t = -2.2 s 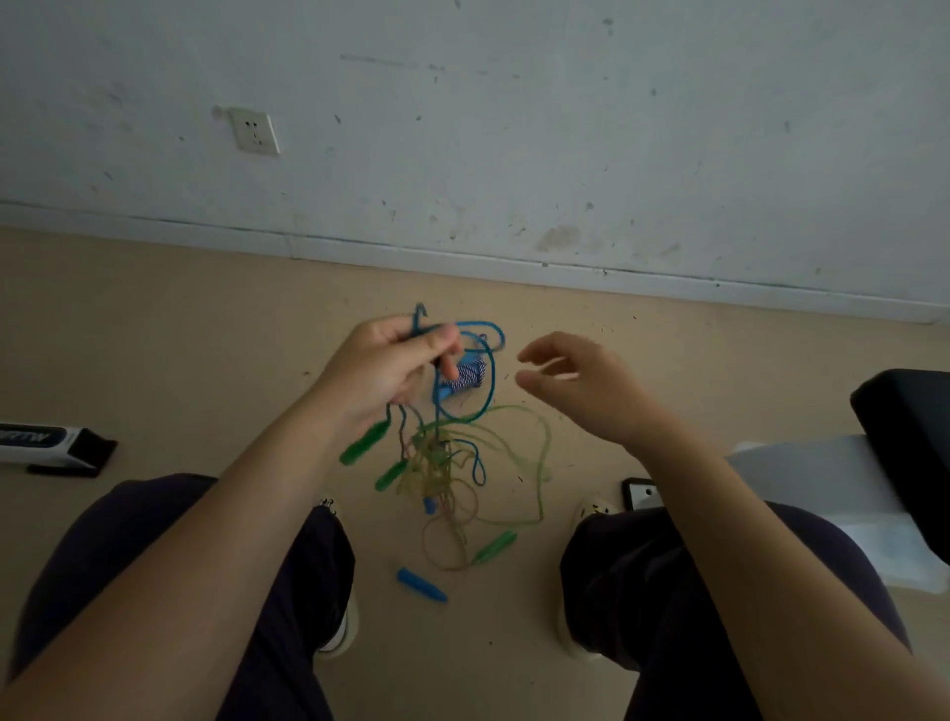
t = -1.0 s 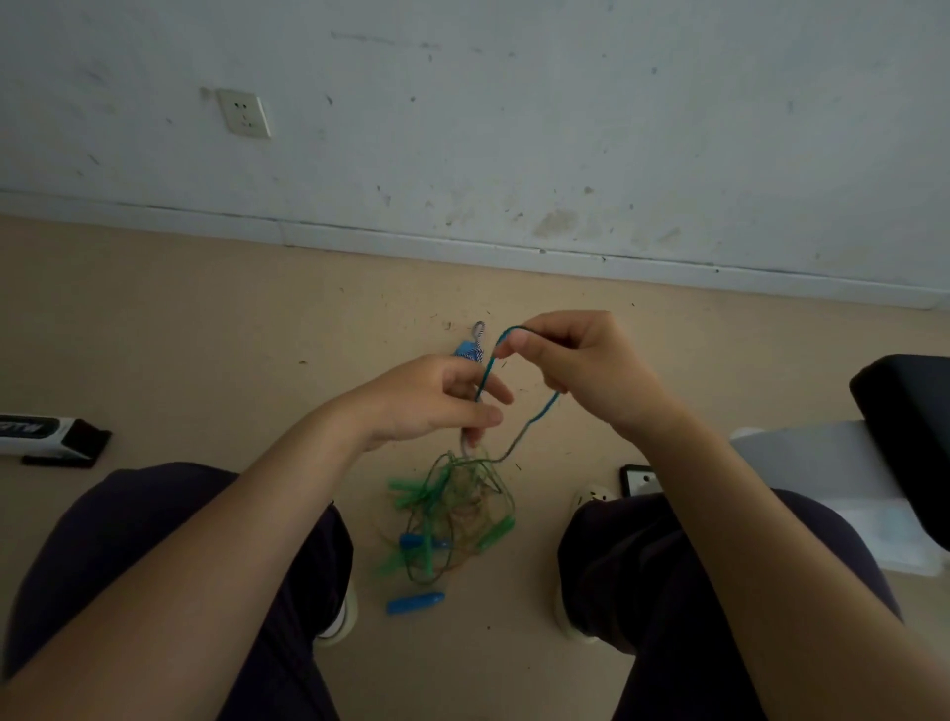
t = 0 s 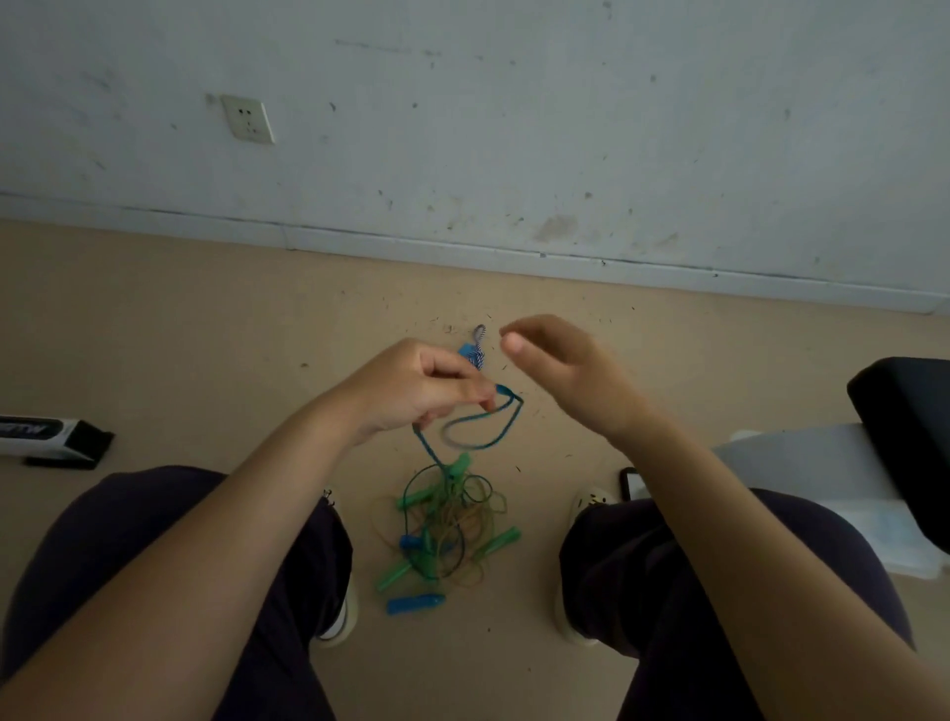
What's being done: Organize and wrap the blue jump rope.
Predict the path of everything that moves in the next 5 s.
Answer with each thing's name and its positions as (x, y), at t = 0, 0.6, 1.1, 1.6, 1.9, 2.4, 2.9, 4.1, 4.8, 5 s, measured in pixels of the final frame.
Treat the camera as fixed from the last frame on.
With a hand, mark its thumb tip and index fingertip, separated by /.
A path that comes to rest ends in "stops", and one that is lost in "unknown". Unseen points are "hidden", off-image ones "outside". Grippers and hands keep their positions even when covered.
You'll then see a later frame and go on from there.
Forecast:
blue jump rope with green handles: (460, 413) (450, 370) (450, 351) (459, 365) (455, 371) (422, 352) (454, 372) (458, 372) (435, 363) (461, 374)
left hand: (495, 386)/(492, 403) (456, 360)/(451, 387) (424, 348)/(425, 372) (472, 364)/(469, 390) (473, 374)/(478, 376) (418, 352)/(414, 354) (475, 368)/(470, 370) (469, 373)/(457, 380) (454, 363)/(445, 370) (487, 387)/(475, 395)
right hand: (501, 338)/(501, 344) (523, 340)/(514, 378) (564, 316)/(564, 351) (522, 330)/(523, 361) (490, 375)/(487, 353) (531, 337)/(543, 337) (495, 418)/(483, 388) (482, 388)/(493, 399) (503, 368)/(505, 374) (476, 396)/(489, 387)

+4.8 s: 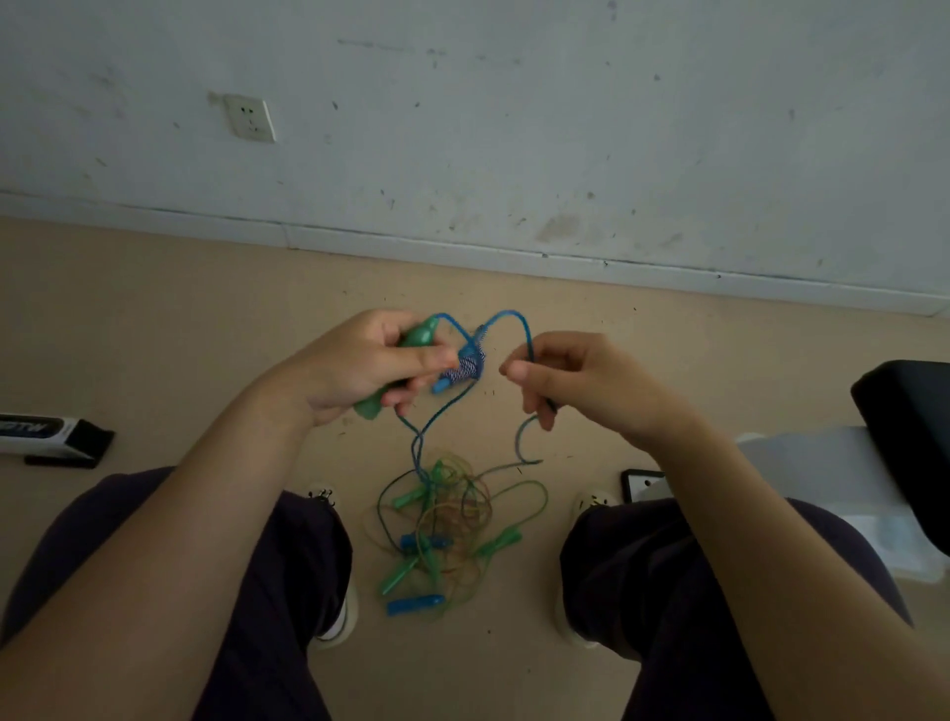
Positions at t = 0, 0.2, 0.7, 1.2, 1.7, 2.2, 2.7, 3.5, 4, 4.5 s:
blue jump rope with green handles: (438, 364) (464, 376) (439, 368) (427, 363) (425, 371) (448, 368) (446, 376) (455, 381) (421, 362) (429, 378)
left hand: (457, 364)/(448, 371) (490, 388)/(477, 397) (447, 368)/(445, 379) (451, 349)/(448, 363) (427, 372)/(425, 386) (476, 363)/(473, 378) (459, 375)/(463, 387) (478, 377)/(472, 390) (446, 356)/(443, 373) (436, 375)/(441, 387)
right hand: (506, 370)/(508, 375) (479, 398)/(492, 388) (525, 353)/(524, 349) (509, 371)/(511, 336) (539, 344)/(549, 341) (506, 361)/(531, 286) (533, 341)/(542, 337) (474, 398)/(489, 391) (534, 341)/(557, 308) (520, 350)/(533, 352)

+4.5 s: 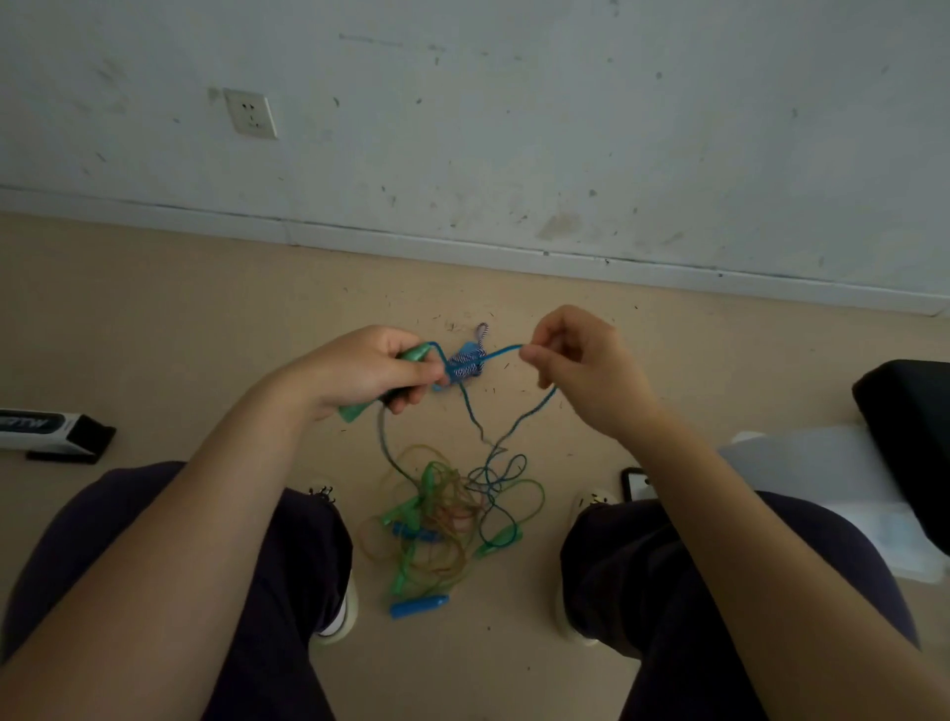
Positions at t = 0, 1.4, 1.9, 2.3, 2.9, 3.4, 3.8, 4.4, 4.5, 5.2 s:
blue jump rope with green handles: (430, 375) (436, 374) (439, 390) (443, 406) (464, 399) (460, 359) (428, 310) (482, 409) (488, 413) (488, 383)
left hand: (437, 372)/(442, 384) (456, 359)/(460, 373) (466, 382)/(474, 389) (475, 415)/(498, 402) (478, 421)/(485, 418) (480, 374)/(471, 384) (438, 315)/(439, 325) (508, 441)/(502, 421) (513, 428)/(504, 432) (492, 360)/(500, 377)
right hand: (521, 347)/(534, 350) (564, 313)/(571, 318) (524, 343)/(529, 345) (499, 360)/(499, 340) (501, 374)/(496, 365) (534, 330)/(535, 331) (548, 338)/(554, 336) (486, 394)/(475, 381) (488, 394)/(485, 382) (491, 374)/(487, 354)

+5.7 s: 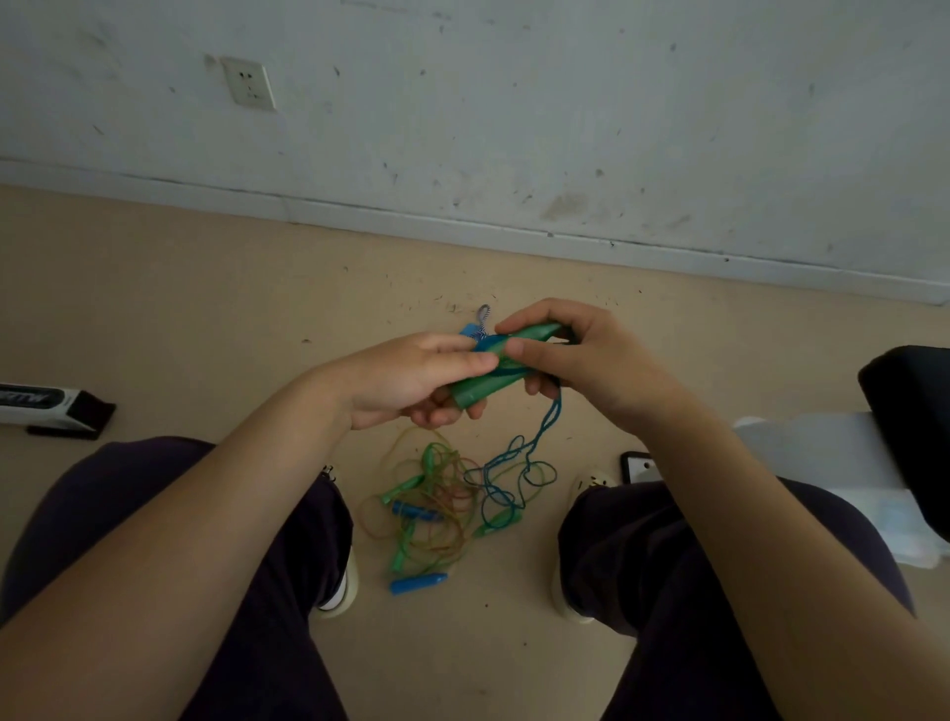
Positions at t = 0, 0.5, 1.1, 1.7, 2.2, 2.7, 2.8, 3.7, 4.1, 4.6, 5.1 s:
blue jump rope with green handles: (502, 364) (503, 359) (506, 344) (504, 324) (501, 308) (503, 308) (499, 310) (508, 377) (501, 382) (497, 370) (497, 363)
left hand: (498, 357)/(496, 383) (500, 361)/(507, 367) (496, 351)/(503, 353) (491, 343)/(499, 330) (480, 322)/(515, 308) (488, 314)/(518, 300) (484, 313)/(506, 298) (495, 376)/(515, 362) (508, 388)/(510, 369) (498, 370)/(496, 353) (488, 367)/(492, 355)
right hand: (509, 346)/(501, 331) (504, 341)/(508, 333) (513, 319)/(506, 325) (508, 313)/(491, 332) (507, 321)/(495, 343) (500, 320)/(497, 352) (495, 320)/(500, 358) (495, 338)/(510, 352) (488, 340)/(503, 355) (492, 337)/(500, 349) (495, 356)/(493, 357)

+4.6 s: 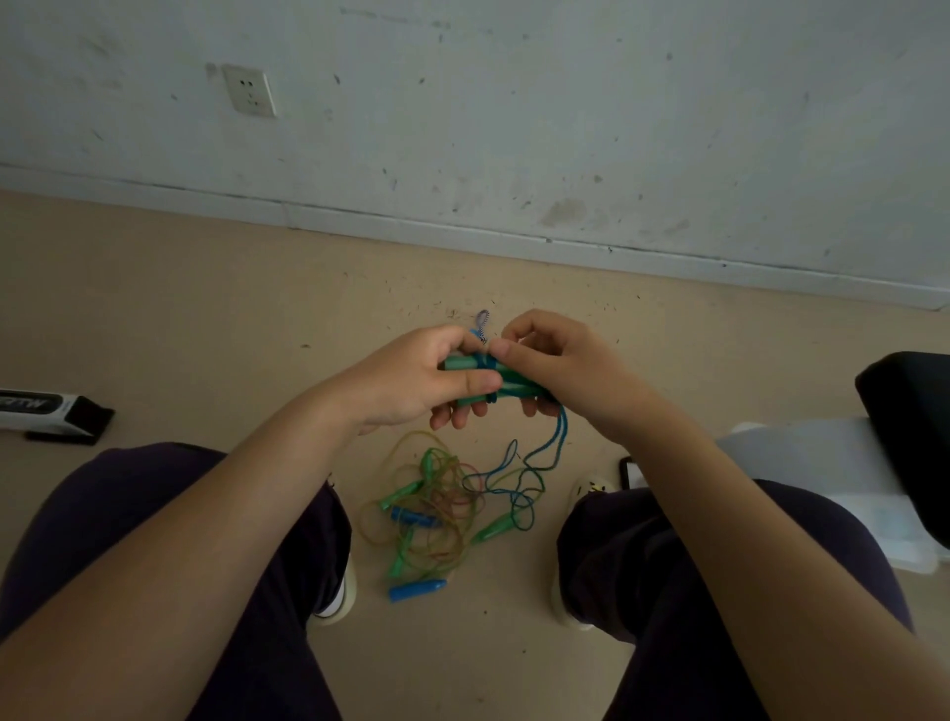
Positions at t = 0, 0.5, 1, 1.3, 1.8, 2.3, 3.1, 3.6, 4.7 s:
blue jump rope with green handles: (496, 376) (496, 369) (494, 355) (492, 356) (489, 317) (473, 308) (497, 365) (497, 356) (497, 320)
left hand: (497, 376)/(495, 359) (486, 373)/(491, 362) (502, 370)/(491, 376) (492, 358)/(491, 359) (487, 320)/(493, 306) (466, 312)/(461, 312) (514, 398)/(503, 363) (509, 368)/(501, 348) (497, 314)/(504, 304)
right hand: (490, 344)/(499, 356) (494, 363)/(492, 363) (492, 343)/(502, 350) (494, 338)/(489, 353) (503, 313)/(483, 336) (492, 344)/(502, 370) (495, 346)/(494, 345) (499, 328)/(514, 331) (507, 309)/(490, 334)

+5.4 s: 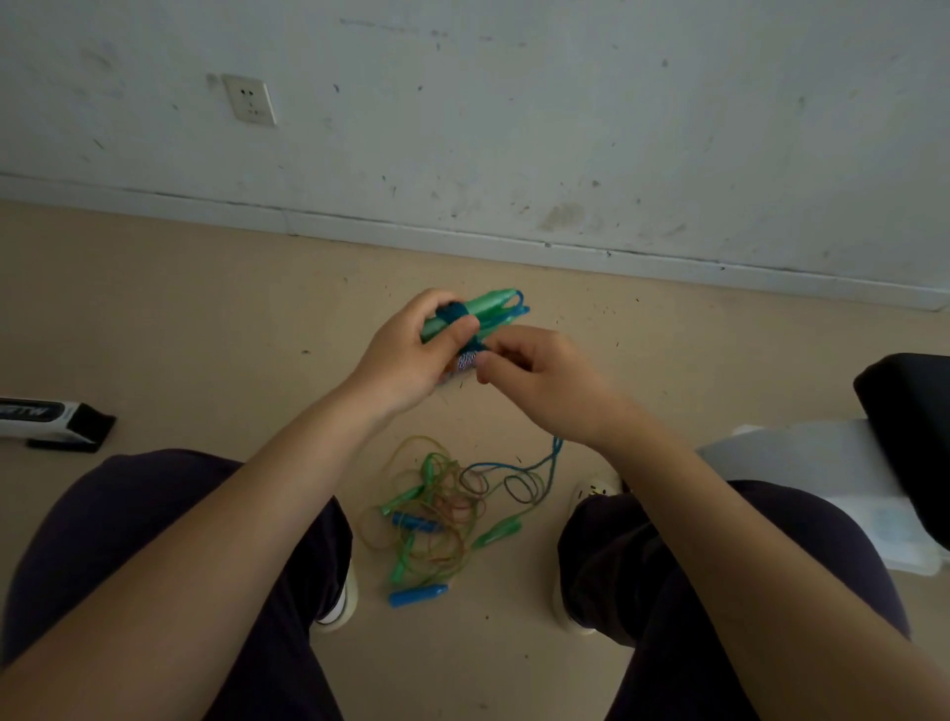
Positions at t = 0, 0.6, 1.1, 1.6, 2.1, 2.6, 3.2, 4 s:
blue jump rope with green handles: (471, 318) (505, 387) (493, 376) (492, 400) (490, 370) (483, 314) (456, 298) (494, 387)
left hand: (469, 314)/(469, 311) (528, 412)/(528, 371) (500, 380)/(507, 359) (510, 422)/(506, 399) (508, 383)/(501, 362) (497, 319)/(496, 291) (457, 301)/(456, 294) (508, 400)/(511, 388)
right hand: (480, 357)/(492, 380) (489, 353)/(505, 352) (501, 341)/(532, 333) (495, 377)/(505, 367) (499, 342)/(495, 342) (497, 333)/(475, 332) (487, 342)/(486, 369) (479, 370)/(496, 367)

